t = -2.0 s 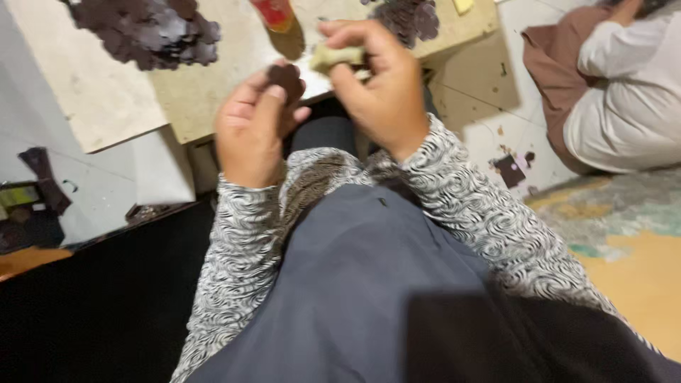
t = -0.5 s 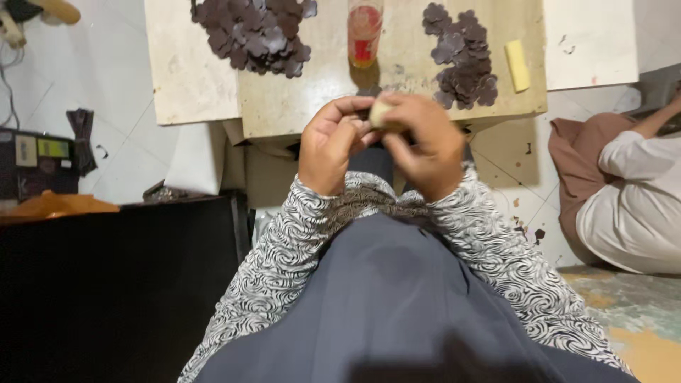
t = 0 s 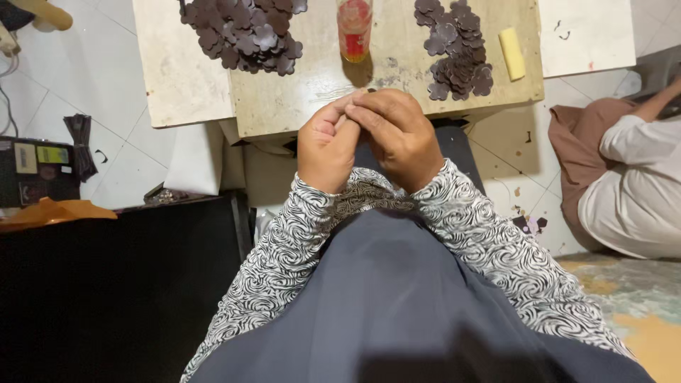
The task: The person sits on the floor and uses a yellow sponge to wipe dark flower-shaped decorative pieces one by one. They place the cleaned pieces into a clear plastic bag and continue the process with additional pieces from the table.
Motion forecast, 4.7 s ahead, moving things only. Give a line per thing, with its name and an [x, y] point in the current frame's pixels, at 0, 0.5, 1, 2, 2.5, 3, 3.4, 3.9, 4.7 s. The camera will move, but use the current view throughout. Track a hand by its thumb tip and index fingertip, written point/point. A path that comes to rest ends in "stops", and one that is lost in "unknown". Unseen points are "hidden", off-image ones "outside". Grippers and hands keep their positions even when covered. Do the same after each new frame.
worn yellow sponge: [371, 107] [370, 106] [366, 105] [357, 104] [364, 122] [376, 115] [357, 112] [359, 111] hidden
dark flower-shaped piece: [361, 112] [364, 114] [331, 102] [331, 98] [335, 104] [358, 107] [359, 106] [360, 105] hidden
left hand: [356, 114]/[363, 91] [354, 121]/[361, 99] [319, 120]/[327, 103] [324, 114]/[329, 92] [326, 112]/[320, 80] [355, 120]/[359, 92] [369, 124]/[381, 107] [351, 114]/[368, 104] [356, 117]/[369, 106]
right hand: [369, 123]/[358, 107] [381, 108]/[370, 90] [387, 112]/[381, 100] [373, 130]/[365, 115] [380, 129]/[371, 111] [381, 117]/[374, 104] [376, 126]/[368, 114] [368, 130]/[363, 118] [374, 124]/[362, 110]

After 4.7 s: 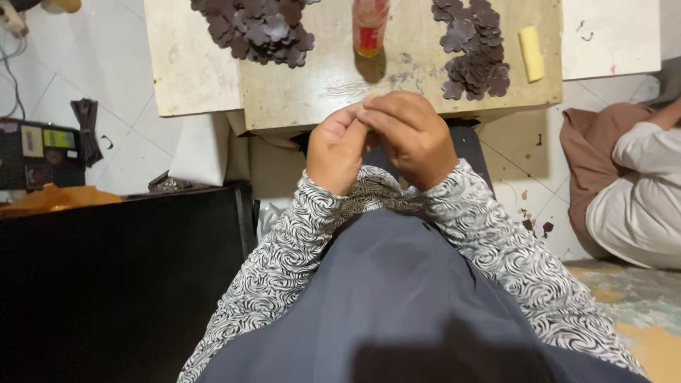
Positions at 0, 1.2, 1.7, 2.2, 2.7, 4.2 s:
worn yellow sponge: hidden [435, 131] [450, 125] [441, 123] [440, 105] [387, 131]
dark flower-shaped piece: hidden hidden hidden [406, 90] [405, 110] [382, 106]
left hand: [366, 114]/[381, 102] [377, 63]/[365, 46] [461, 93]/[443, 74] [415, 70]/[404, 73] [404, 104]/[412, 97] [373, 118]/[375, 84]
right hand: [385, 122]/[374, 107] [431, 127]/[430, 112] [448, 117]/[451, 101] [438, 108]/[441, 94] [441, 110]/[444, 89] [398, 134]/[392, 120]

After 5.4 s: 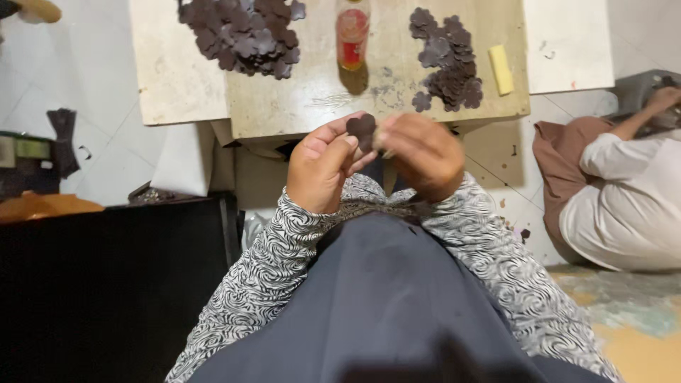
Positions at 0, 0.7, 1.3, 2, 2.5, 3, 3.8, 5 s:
worn yellow sponge: [381, 138] [385, 135] [393, 126] [380, 146] [384, 140] [366, 140] [359, 144] [392, 128]
left hand: [354, 136]/[372, 117] [362, 138]/[375, 119] [355, 142]/[368, 125] [353, 139]/[362, 123] [359, 148]/[361, 123] [356, 146]/[371, 135] [345, 139]/[363, 123] [347, 146]/[358, 134]
right hand: [391, 143]/[383, 129] [391, 139]/[387, 122] [399, 133]/[392, 114] [384, 145]/[378, 131] [387, 140]/[379, 131] [375, 142]/[370, 127] [369, 163]/[359, 152] [402, 136]/[392, 116]

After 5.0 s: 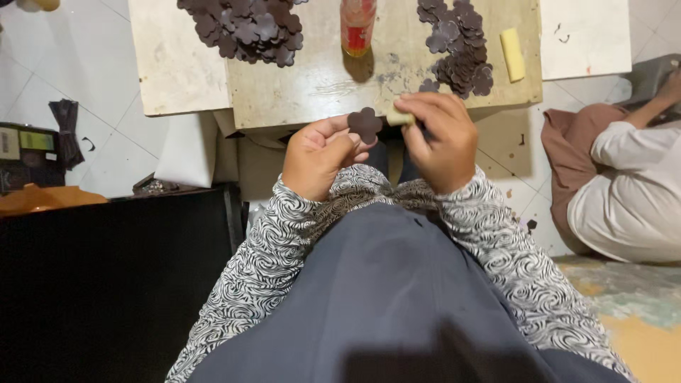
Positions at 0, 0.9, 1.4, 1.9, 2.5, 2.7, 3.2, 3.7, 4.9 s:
worn yellow sponge: [399, 117] [356, 136] [357, 134] [381, 119] [386, 120] [354, 137] [358, 140] [361, 145] [356, 139]
left hand: [353, 136]/[364, 124] [353, 137]/[349, 118] [354, 144]/[363, 112] [353, 143]/[355, 108] [348, 142]/[337, 101] [354, 145]/[346, 100] [345, 139]/[340, 106] [343, 136]/[337, 105] [344, 135]/[348, 106]
right hand: [410, 125]/[399, 105] [371, 149]/[364, 130] [371, 138]/[364, 120] [386, 126]/[381, 108] [392, 130]/[389, 113] [369, 150]/[363, 137] [365, 156]/[361, 144] [371, 149]/[363, 138] [367, 158]/[359, 150]

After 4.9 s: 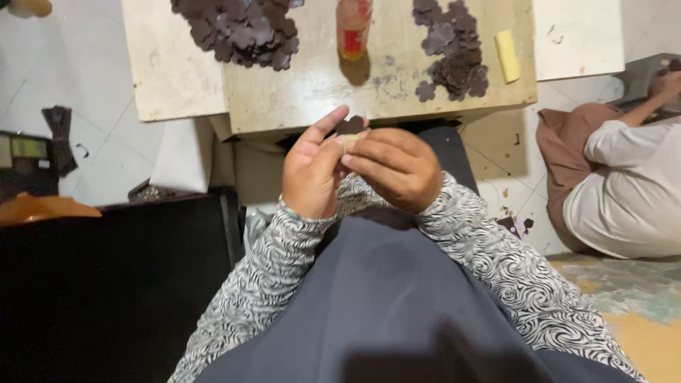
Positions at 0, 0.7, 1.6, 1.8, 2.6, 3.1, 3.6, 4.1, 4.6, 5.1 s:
worn yellow sponge: [354, 141] [375, 128] [373, 141] [374, 140] [362, 141] [357, 158] [383, 136] [365, 143] stops
dark flower-shaped piece: [350, 127] [354, 135] [353, 134] [353, 135] hidden hidden [356, 145] [354, 137] [351, 134] [358, 136]
left hand: [341, 138]/[345, 109] [344, 142]/[349, 117] [351, 145]/[349, 116] [353, 142]/[364, 124] [361, 152]/[374, 144] [363, 159]/[376, 151] [354, 150]/[360, 141] [352, 147]/[360, 140] [353, 146]/[366, 137] [358, 152]/[373, 136]
right hand: [365, 161]/[357, 153] [384, 140]/[378, 127] [377, 147]/[374, 135] [381, 141]/[379, 133] [373, 150]/[365, 137] [368, 157]/[359, 145] [393, 140]/[382, 120] [370, 155]/[364, 126] [374, 146]/[367, 129] [380, 151]/[375, 135]

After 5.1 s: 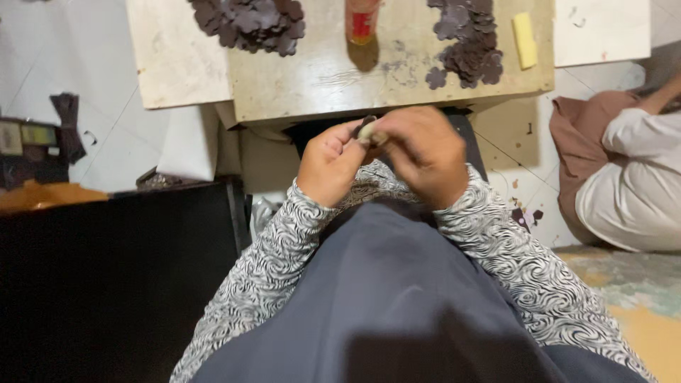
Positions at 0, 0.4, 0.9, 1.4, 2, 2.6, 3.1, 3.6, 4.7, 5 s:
worn yellow sponge: [370, 133] [389, 115] [394, 113] [393, 115] [392, 133] [414, 107] [403, 124] [410, 117] [381, 110] [377, 114]
dark flower-shaped piece: [365, 124] [367, 129] [369, 132] [370, 136] [368, 142] [371, 136] [368, 136] [364, 132] [355, 121] [353, 125]
left hand: [365, 141]/[381, 125] [361, 138]/[374, 118] [361, 140]/[374, 122] [364, 142]/[376, 120] [368, 143]/[383, 127] [364, 141]/[378, 121] [353, 138]/[372, 132] [350, 135]/[367, 124] [349, 124]/[362, 109] [350, 125]/[365, 113]
right hand: [388, 140]/[382, 124] [400, 121]/[397, 107] [400, 122]/[399, 103] [398, 119]/[395, 104] [394, 137]/[393, 121] [408, 112]/[413, 89] [397, 124]/[397, 109] [397, 119]/[405, 98] [384, 136]/[389, 111] [388, 140]/[383, 123]

